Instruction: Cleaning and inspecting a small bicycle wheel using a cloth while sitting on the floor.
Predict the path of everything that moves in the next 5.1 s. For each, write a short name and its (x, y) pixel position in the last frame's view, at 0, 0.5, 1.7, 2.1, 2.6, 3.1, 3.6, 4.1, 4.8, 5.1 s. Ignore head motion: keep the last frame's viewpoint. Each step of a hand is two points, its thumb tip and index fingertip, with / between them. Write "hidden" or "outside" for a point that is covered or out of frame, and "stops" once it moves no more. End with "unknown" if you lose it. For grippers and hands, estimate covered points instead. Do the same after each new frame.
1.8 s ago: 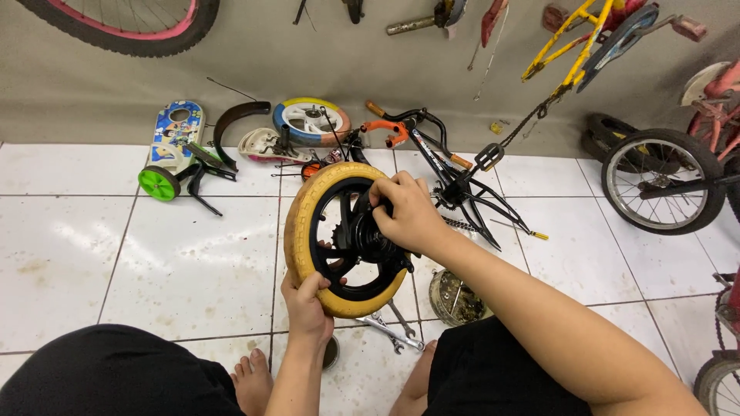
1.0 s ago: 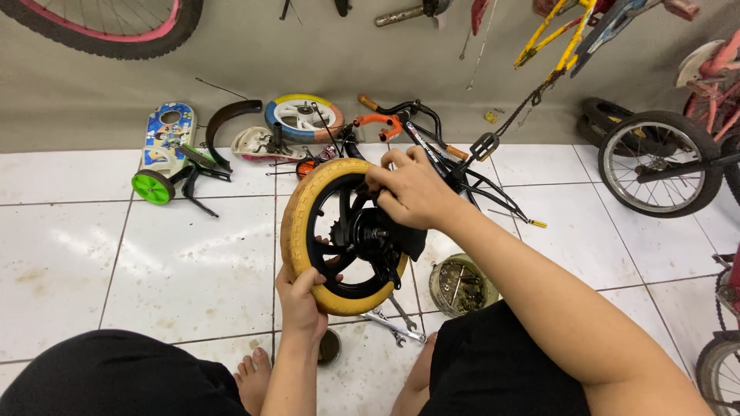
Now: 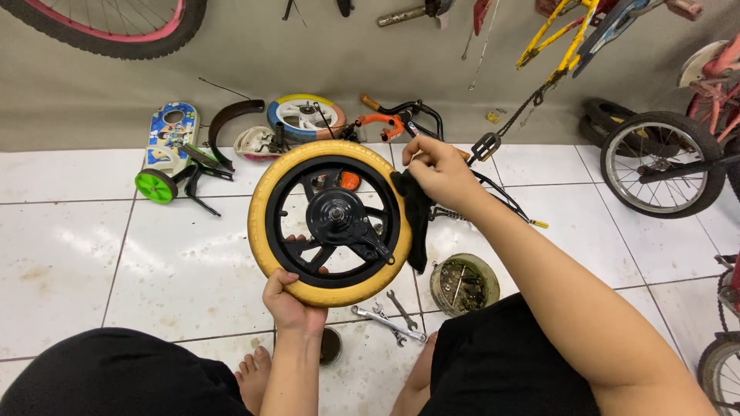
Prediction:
small bicycle wheel with yellow tire: (331, 223) (321, 223) (316, 215) (349, 203) (348, 249) (370, 225) (358, 187) (337, 217) (337, 256) (334, 259)
black cloth: (415, 215) (378, 201) (385, 258) stops
left hand: (295, 269)/(284, 247) (292, 268)/(278, 246) (289, 266)/(276, 244) (339, 261)/(306, 246) (349, 272)/(336, 254) (321, 254)/(325, 217) (312, 158)/(299, 164) (300, 206)/(273, 205) (296, 213)/(290, 195) (293, 212)/(288, 197)
right hand: (420, 170)/(403, 164) (381, 219)/(368, 207) (374, 191)/(378, 200) (371, 177)/(382, 181) (366, 170)/(360, 180) (415, 158)/(410, 172) (418, 172)/(419, 156) (376, 195)/(381, 181) (362, 233)/(378, 229) (365, 237)/(373, 224)

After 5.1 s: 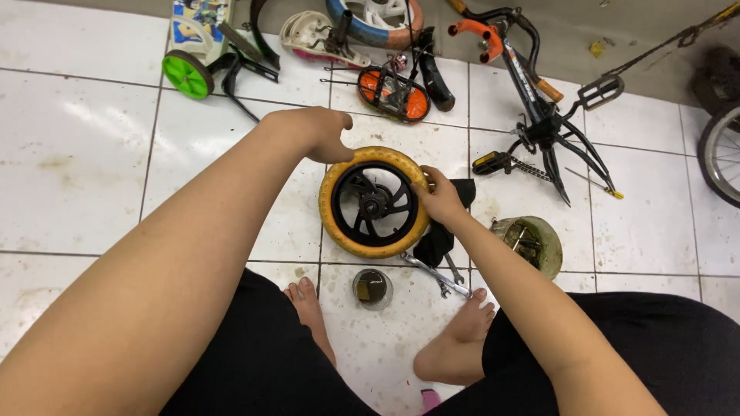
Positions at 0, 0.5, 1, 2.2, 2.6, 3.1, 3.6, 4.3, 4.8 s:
left hand: (354, 154)/(342, 128) (334, 150)/(317, 122) (324, 144)/(305, 115) (320, 142)/(300, 115) (320, 142)/(300, 116) (318, 143)/(301, 115) (316, 144)/(298, 116) (316, 142)/(298, 115) (304, 141)/(302, 114)
right hand: (415, 186)/(423, 169) (373, 271)/(371, 272) (375, 289)/(365, 291) (383, 302)/(379, 293) (379, 294)/(370, 290) (381, 293)/(378, 293) (374, 308)/(373, 302) (382, 298)/(380, 296) (377, 295)/(382, 301)

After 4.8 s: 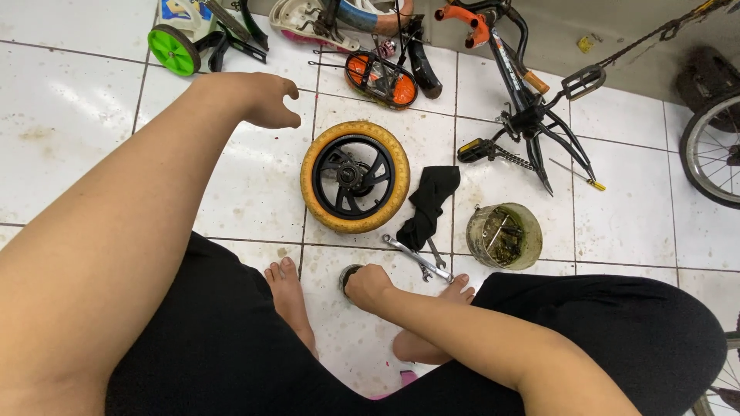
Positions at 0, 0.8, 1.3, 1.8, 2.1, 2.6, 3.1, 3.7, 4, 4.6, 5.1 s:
small bicycle wheel with yellow tire: (355, 176) (355, 176) (355, 176) (355, 176) (355, 176) (349, 182) (369, 131) (515, 95) (512, 91) (523, 46) (528, 54)
small yellow-brown sponge: hidden hidden (347, 279) (359, 221) (395, 177) (380, 181) (393, 120) (550, 61) (536, 64) (529, 1) outside
left hand: (288, 123)/(289, 97) (286, 123)/(288, 96) (284, 122)/(287, 96) (299, 126)/(284, 99) (294, 130)/(280, 103) (295, 130)/(278, 107) (312, 148)/(279, 109) (424, 60)/(391, 59) (459, 3)/(398, 30) outside/(427, 24) outside/(430, 47)
right hand: (362, 288)/(367, 294) (356, 291)/(364, 295) (371, 296)/(361, 287) (352, 242)/(353, 221) (379, 185)/(393, 170) (368, 190)/(373, 178) (385, 136)/(382, 115) (528, 87)/(532, 71) (517, 80)/(520, 64) (500, 9)/outside (493, 4)/outside

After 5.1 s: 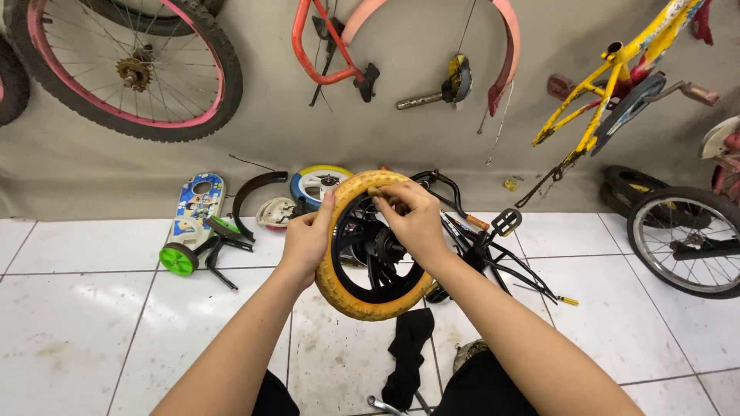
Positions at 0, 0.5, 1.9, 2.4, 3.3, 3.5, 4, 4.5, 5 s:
small bicycle wheel with yellow tire: (376, 245) (371, 256) (316, 217) (319, 218) (348, 261) (345, 271) (334, 239) (314, 219) (334, 236)
small yellow-brown sponge: (379, 193) hidden (360, 238) (352, 254) (368, 204) (374, 203) (387, 201) (346, 258) (343, 213)
left hand: (335, 193)/(338, 234) (338, 200)/(329, 244) (244, 177)/(265, 214) (253, 177)/(267, 217) (319, 212)/(309, 232) (324, 218)/(315, 237) (310, 214)/(297, 219) (279, 194)/(271, 208) (319, 209)/(306, 218)
right hand: (377, 198)/(377, 190) (338, 254)/(334, 250) (364, 239)/(366, 238) (350, 267)/(351, 260) (365, 200)/(366, 199) (338, 220)/(340, 217) (383, 201)/(389, 200) (347, 267)/(348, 263) (347, 223)/(346, 216)

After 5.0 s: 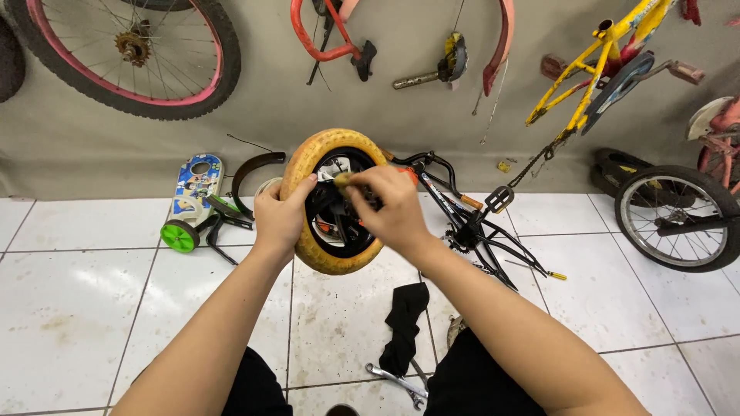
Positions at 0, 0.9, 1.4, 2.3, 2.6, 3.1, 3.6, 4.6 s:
small yellow-brown sponge: (342, 180) (361, 175) (351, 180) (352, 207) (366, 194) (354, 210) (380, 185) (357, 209)
left hand: (318, 178)/(306, 189) (297, 165)/(291, 187) (306, 169)/(294, 182) (314, 181)/(297, 189) (317, 189)/(300, 194) (319, 188)/(300, 196) (313, 183)/(297, 193) (308, 177)/(298, 187)
right hand: (346, 190)/(345, 183) (372, 192)/(365, 180) (361, 186)/(355, 181) (354, 213)/(350, 206) (368, 201)/(366, 196) (350, 221)/(350, 215) (381, 196)/(384, 199) (365, 215)/(359, 207)

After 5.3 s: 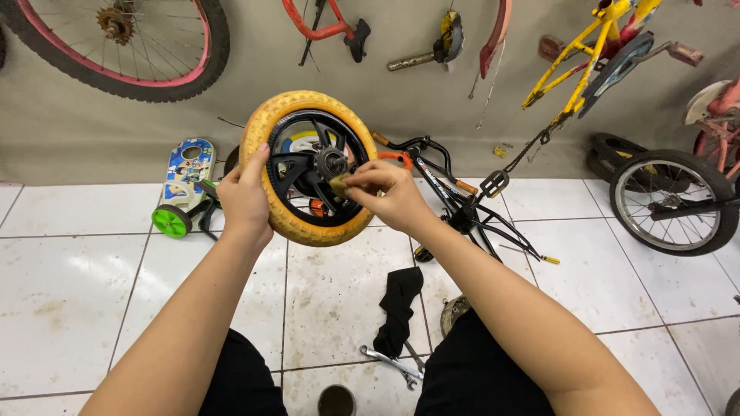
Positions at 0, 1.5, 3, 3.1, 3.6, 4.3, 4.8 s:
small bicycle wheel with yellow tire: (310, 169) (327, 188) (321, 185) (321, 184) (336, 195) (330, 191) (324, 181)
small yellow-brown sponge: (340, 184) (311, 196) (318, 173) (319, 177) (325, 174) (319, 187) (328, 180)
left hand: (270, 139)/(270, 162) (302, 156)/(296, 175) (299, 158)/(293, 175) (301, 157)/(293, 174) (318, 167)/(308, 181) (314, 162)/(304, 177) (301, 153)/(295, 172)
right hand: (350, 192)/(346, 181) (310, 197)/(308, 203) (322, 188)/(318, 172) (325, 191)/(324, 176) (319, 187)/(320, 182) (326, 193)/(325, 193) (334, 183)/(335, 182)

